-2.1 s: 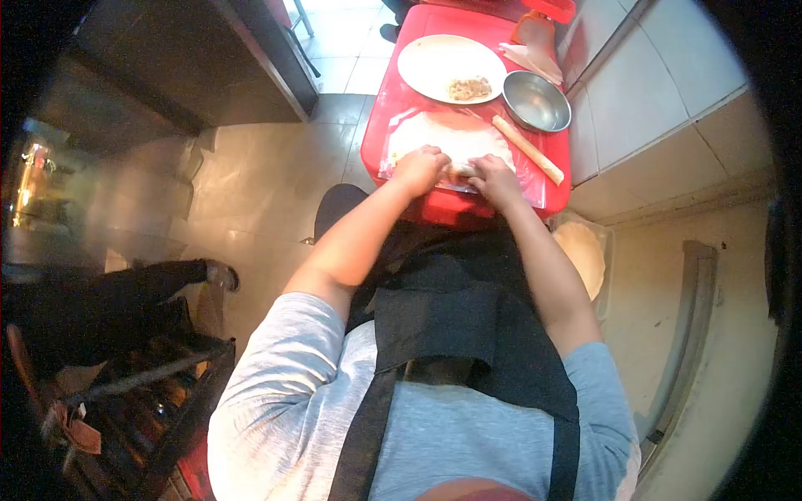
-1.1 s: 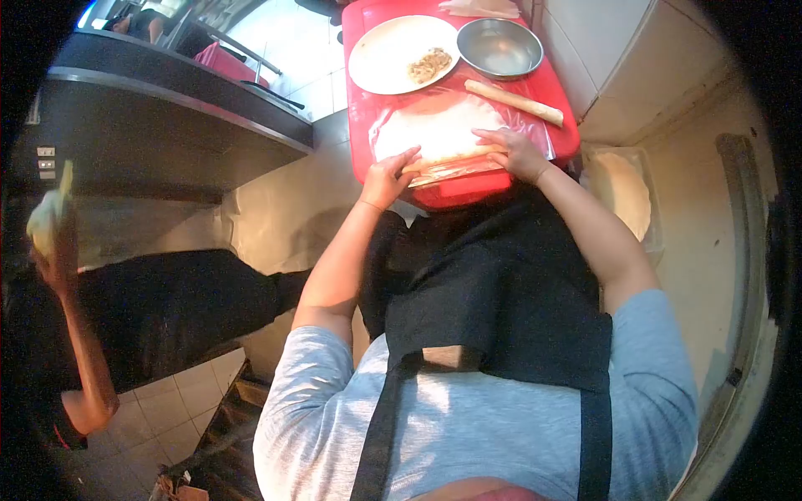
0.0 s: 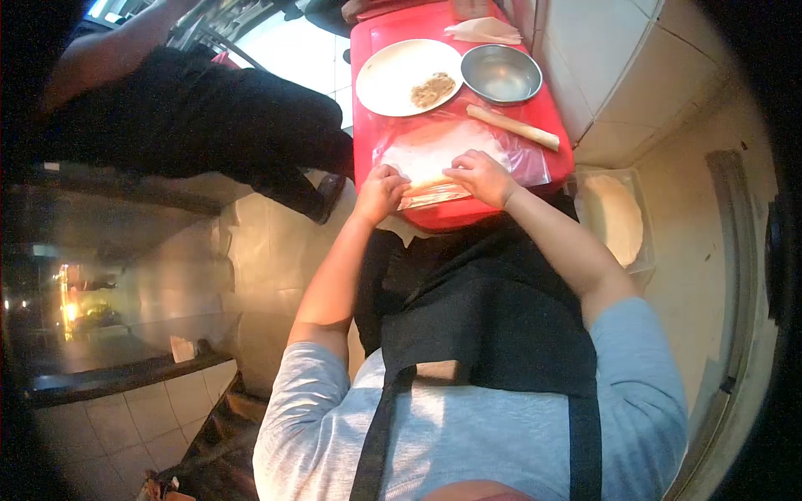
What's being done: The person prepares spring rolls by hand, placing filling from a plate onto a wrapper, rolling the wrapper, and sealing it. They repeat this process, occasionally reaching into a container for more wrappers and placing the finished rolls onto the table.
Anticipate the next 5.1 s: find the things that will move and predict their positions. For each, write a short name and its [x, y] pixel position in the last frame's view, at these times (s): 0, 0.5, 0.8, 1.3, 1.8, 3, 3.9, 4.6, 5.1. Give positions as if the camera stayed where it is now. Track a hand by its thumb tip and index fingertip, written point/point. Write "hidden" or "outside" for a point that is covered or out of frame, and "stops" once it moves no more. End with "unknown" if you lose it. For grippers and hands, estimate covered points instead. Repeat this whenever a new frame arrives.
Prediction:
spring roll wrapper with filling: [435, 170] [437, 163] [438, 154] [436, 150] [439, 142] [430, 151] [431, 149] [418, 151] [429, 151]
left hand: [406, 188]/[404, 182] [431, 180]/[432, 170] [432, 166]/[432, 159] [423, 166]/[426, 152] [427, 158]/[430, 149] [453, 178]/[438, 144] stops
right hand: [460, 177]/[450, 174] [453, 178]/[445, 170] [450, 168]/[443, 160] [453, 154]/[445, 149] [450, 156]/[437, 150] [460, 75]/[475, 54] [453, 117]/[450, 116] [398, 120]/[393, 114] [433, 85]/[435, 90]

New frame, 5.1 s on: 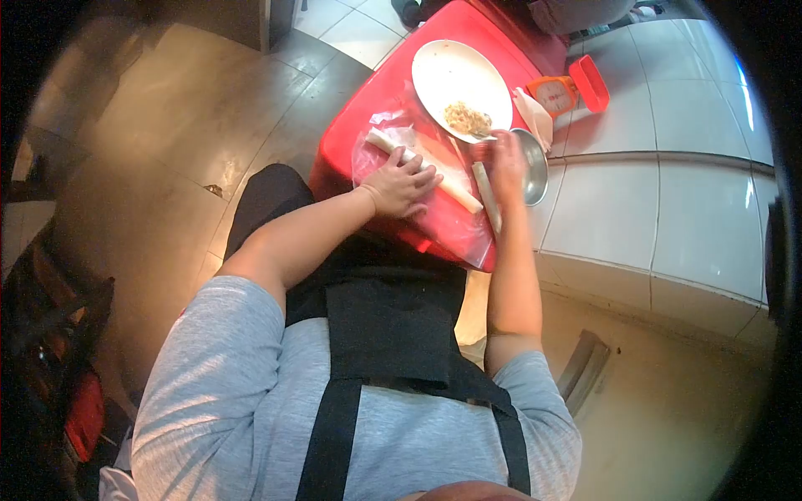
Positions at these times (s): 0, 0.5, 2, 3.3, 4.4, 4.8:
spring roll wrapper with filling: [426, 169] [418, 164] [431, 196] [424, 192] [425, 184] [433, 180]
left hand: [423, 207]/[438, 176] [419, 208]/[433, 180] [390, 185]/[405, 180] [397, 197]/[420, 183] [402, 169]/[405, 161] [417, 169]/[422, 155]
right hand: [493, 136]/[484, 136] [401, 113]/[400, 116] [448, 232]/[450, 216] [430, 213]/[427, 202] [441, 206]/[441, 191] [445, 194]/[449, 185]

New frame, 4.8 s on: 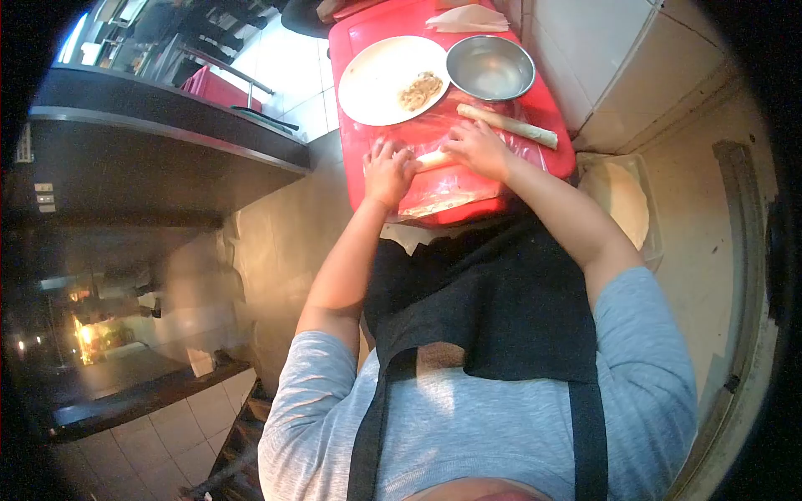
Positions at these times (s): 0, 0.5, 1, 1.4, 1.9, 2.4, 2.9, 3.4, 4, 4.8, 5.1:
spring roll wrapper with filling: [435, 160] [440, 154] [412, 136] [438, 174] [392, 213] [388, 257] [396, 257] [406, 235] [383, 253] [369, 282] [381, 286]
left hand: [417, 166]/[410, 154] [413, 171]/[404, 154] [434, 109]/[424, 106] [447, 120]/[437, 128] [447, 206]/[440, 166] [441, 220]/[440, 190] [446, 220]/[447, 199] [467, 200]/[458, 168] [444, 217]/[440, 212] [429, 299]/[412, 269] [462, 276]/[434, 258]
right hand: [452, 160]/[449, 150] [477, 158]/[471, 141] [437, 125]/[434, 105] [433, 208]/[431, 197] [398, 246]/[331, 217] [391, 229]/[380, 237] [392, 216]/[378, 215] [410, 187]/[390, 184] [407, 240]/[390, 202] [399, 235]/[374, 236] [379, 291]/[386, 242]

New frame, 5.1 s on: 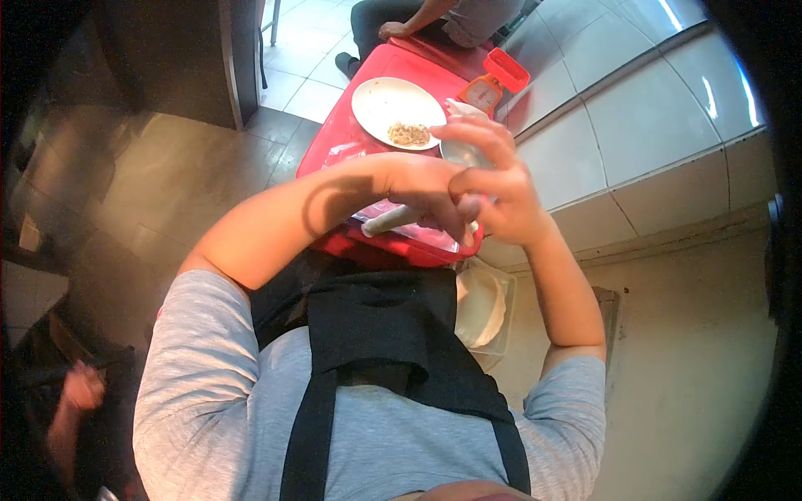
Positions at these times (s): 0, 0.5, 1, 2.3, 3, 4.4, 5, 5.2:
spring roll wrapper with filling: [411, 213] [416, 205] [439, 173] [433, 162] [432, 172] [417, 201] [421, 195] [424, 198]
left hand: [468, 237]/[454, 218] [473, 219]/[456, 212] [419, 237]/[443, 224] [445, 170]/[448, 155] [447, 183]/[452, 170] [449, 198]/[453, 192] [443, 197]/[447, 192] [449, 205]/[455, 202]
right hand: [463, 200]/[449, 186] [518, 193]/[479, 172] [443, 154]/[433, 160] [434, 171]/[439, 161] [441, 173]/[439, 165] [434, 190]/[433, 177] [451, 208]/[443, 182] [446, 206]/[442, 183]

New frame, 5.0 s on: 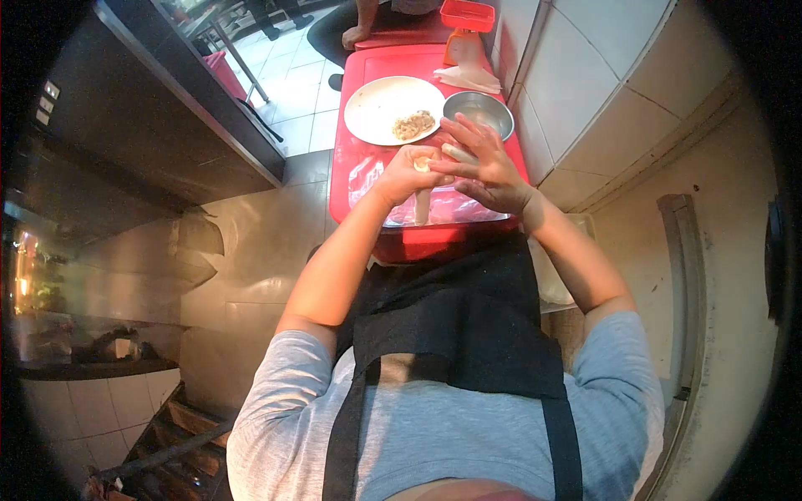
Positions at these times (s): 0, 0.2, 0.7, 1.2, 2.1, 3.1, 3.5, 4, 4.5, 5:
spring roll wrapper with filling: [422, 189] [423, 191] [426, 193] [421, 182] [425, 193] [481, 181] [481, 176] [488, 177] stops
left hand: [447, 179]/[449, 172] [453, 186]/[459, 179] [456, 181]/[463, 167] [401, 118]/[412, 110] [396, 128]/[395, 113] [439, 160]/[435, 146] [445, 161]/[441, 143] [484, 185]/[498, 161] [403, 229]/[409, 204] [400, 236]/[406, 213]
right hand: [453, 188]/[434, 167] [445, 191]/[433, 169] [438, 187]/[420, 155] [415, 217]/[412, 214] [443, 207]/[420, 221] [513, 206]/[524, 191] [514, 194]/[526, 178] [504, 192]/[524, 163] [538, 270]/[545, 264] [545, 264]/[546, 263]

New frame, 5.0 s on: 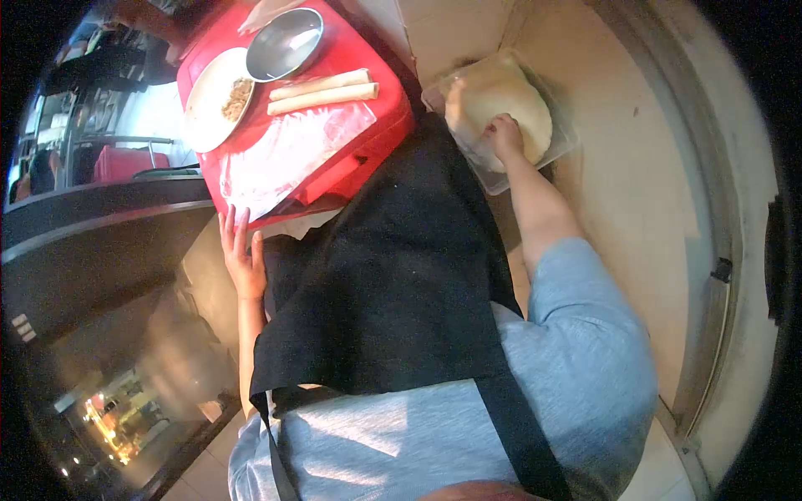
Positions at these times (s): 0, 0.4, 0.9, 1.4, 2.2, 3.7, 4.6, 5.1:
thin round spring roll wrapper: [504, 118] [501, 118] [502, 120] [501, 118] [498, 117] [252, 155] [254, 170] [256, 169]
left hand: [258, 232]/[248, 210] [262, 230]/[253, 206] [265, 235]/[255, 210] [270, 237]/[256, 211] [270, 239]/[255, 213] [191, 194]/[212, 179] [227, 203]/[224, 194] [235, 189]/[224, 183]
right hand: [486, 129]/[488, 127] [480, 153]/[486, 136] [482, 154]/[485, 138] [491, 134]/[491, 133] [521, 125]/[529, 117] [289, 140]/[272, 103] [291, 132]/[272, 117] [231, 97]/[208, 95]

